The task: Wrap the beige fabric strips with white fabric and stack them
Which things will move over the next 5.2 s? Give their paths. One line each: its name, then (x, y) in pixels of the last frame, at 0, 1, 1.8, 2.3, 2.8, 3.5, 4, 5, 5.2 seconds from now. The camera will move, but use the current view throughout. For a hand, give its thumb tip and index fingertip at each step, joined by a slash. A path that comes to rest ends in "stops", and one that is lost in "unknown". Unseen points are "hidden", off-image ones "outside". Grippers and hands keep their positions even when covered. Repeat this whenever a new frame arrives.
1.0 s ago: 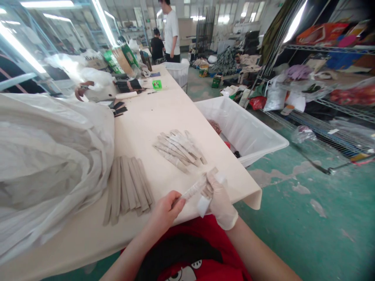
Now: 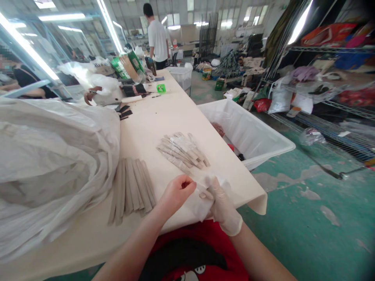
bunch of white fabric pieces: (205, 203) (203, 198) (205, 195) (197, 209) (198, 207) (198, 204) (203, 187) (196, 191) (201, 195)
beige fabric strip: hidden (134, 175) (181, 204) (192, 184) (194, 198) (189, 180) (173, 156) hidden hidden
left hand: (194, 183)/(193, 189) (133, 178)/(133, 174) (184, 203)/(187, 204) (179, 200)/(175, 212) (187, 209)/(184, 219) (187, 188)/(188, 197) (191, 172)/(190, 175) (190, 210)/(190, 211) (183, 205)/(181, 201)
right hand: (211, 177)/(201, 179) (207, 168)/(210, 177) (201, 176)/(200, 177) (193, 183)/(189, 183) unknown

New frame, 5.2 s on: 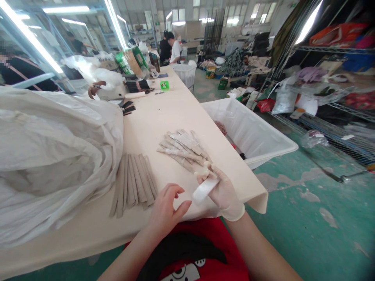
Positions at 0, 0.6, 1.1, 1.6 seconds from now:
left hand: (187, 197)/(185, 194) (194, 183)/(194, 186) (194, 188)/(196, 181) (200, 197)/(200, 176)
right hand: (211, 168)/(209, 165) (205, 170)/(201, 164) (207, 172)/(211, 173) (205, 177)/(207, 173)

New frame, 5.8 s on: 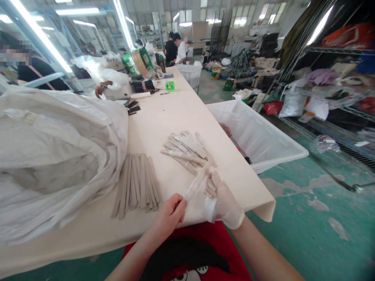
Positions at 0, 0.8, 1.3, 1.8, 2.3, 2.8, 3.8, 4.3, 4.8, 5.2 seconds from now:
bunch of white fabric pieces: (211, 203) (216, 158) (209, 164) (201, 186) (206, 192) (201, 207) (215, 185) (200, 204) (217, 192) (216, 188)
pile of wrapped beige strips: (187, 151) (191, 145) (194, 143) stops
beige fabric strip: hidden hidden hidden hidden hidden hidden (175, 203) (203, 175) (212, 162) (208, 150)
left hand: (189, 201)/(187, 210) (185, 140)/(183, 142) (173, 141)/(173, 139) (195, 183)/(194, 180) (194, 179)/(196, 181) (150, 179)/(145, 175) (178, 203)/(182, 203) (183, 192)/(181, 203) (201, 170)/(200, 179) (210, 179)/(207, 180)
right hand: (204, 176)/(200, 184) (201, 152)/(209, 154) (197, 153)/(204, 161) (203, 170)/(200, 164) (212, 171)/(205, 166) (198, 177)/(202, 185) (207, 169)/(210, 169) (197, 181)/(194, 182) (219, 171)/(214, 172) (223, 169)/(216, 164)

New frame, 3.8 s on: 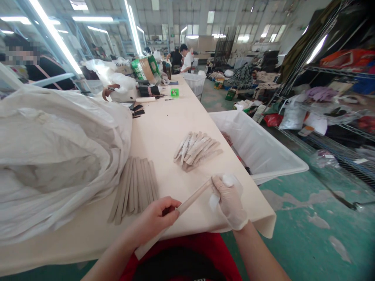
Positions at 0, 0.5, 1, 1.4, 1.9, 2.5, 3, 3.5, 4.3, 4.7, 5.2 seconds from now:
bunch of white fabric pieces: (218, 195) (203, 214) (220, 202) (219, 198) (218, 203) (217, 210) (217, 202) (211, 210) (212, 217) (222, 200) (214, 203)
beige fabric strip: (179, 211) (207, 184) (216, 171) (213, 158) hidden hidden hidden hidden hidden hidden hidden
beige fabric strip: hidden hidden hidden hidden hidden (139, 182) (196, 209) (196, 206) (224, 190) (213, 160) (212, 162)
left hand: (181, 211)/(184, 211) (186, 200)/(183, 211) (204, 178)/(202, 187) (213, 188)/(210, 189) (199, 187)/(200, 191) (142, 182)/(141, 179) (190, 211)/(191, 212) (194, 203)/(194, 204) (200, 192)/(197, 199) (200, 171)/(198, 171) (203, 195)/(201, 196)
right hand: (211, 178)/(213, 178) (200, 189)/(197, 190) (223, 180)/(217, 181) (227, 179)/(220, 174) unknown

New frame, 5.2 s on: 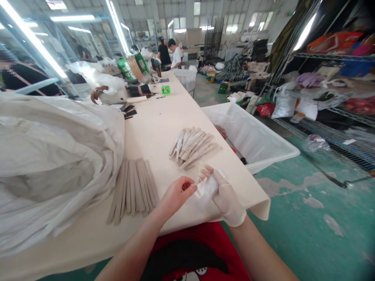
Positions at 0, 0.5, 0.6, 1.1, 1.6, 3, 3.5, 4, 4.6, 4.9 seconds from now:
bunch of white fabric pieces: (206, 194) (198, 208) (196, 211) (201, 204) (208, 200) (194, 213) (205, 209) (205, 206) (215, 189) (208, 196)
beige fabric strip: hidden hidden hidden (140, 186) (177, 204) (191, 187) (202, 186) (209, 179) (204, 154) hidden
left hand: (196, 188)/(194, 189) (183, 186)/(184, 186) (170, 183)/(170, 180) (142, 182)/(141, 182) (176, 207)/(174, 220) (180, 196)/(175, 207) (190, 199)/(186, 208) (190, 192)/(188, 202) (205, 178)/(201, 179) (195, 186)/(196, 191)

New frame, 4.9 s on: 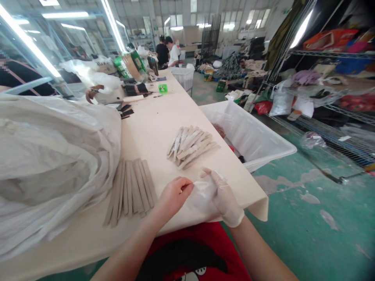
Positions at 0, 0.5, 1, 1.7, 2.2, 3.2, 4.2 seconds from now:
bunch of white fabric pieces: (205, 196) (202, 211) (209, 206) (219, 193) (209, 200) (220, 195) (201, 202)
beige fabric strip: hidden hidden (140, 184) (175, 222) (194, 188) (209, 157) (203, 166)
left hand: (193, 186)/(193, 191) (162, 182)/(159, 179) (141, 184)/(142, 183) (175, 218)/(180, 215) (182, 202)/(181, 212) (196, 170)/(195, 173) (192, 187)/(191, 191)
right hand: (212, 171)/(206, 169) (195, 182)/(197, 189) (210, 171)/(211, 177) (216, 170)/(215, 169) (192, 186)/(190, 184) (223, 171)/(218, 169) (209, 180)/(198, 177)

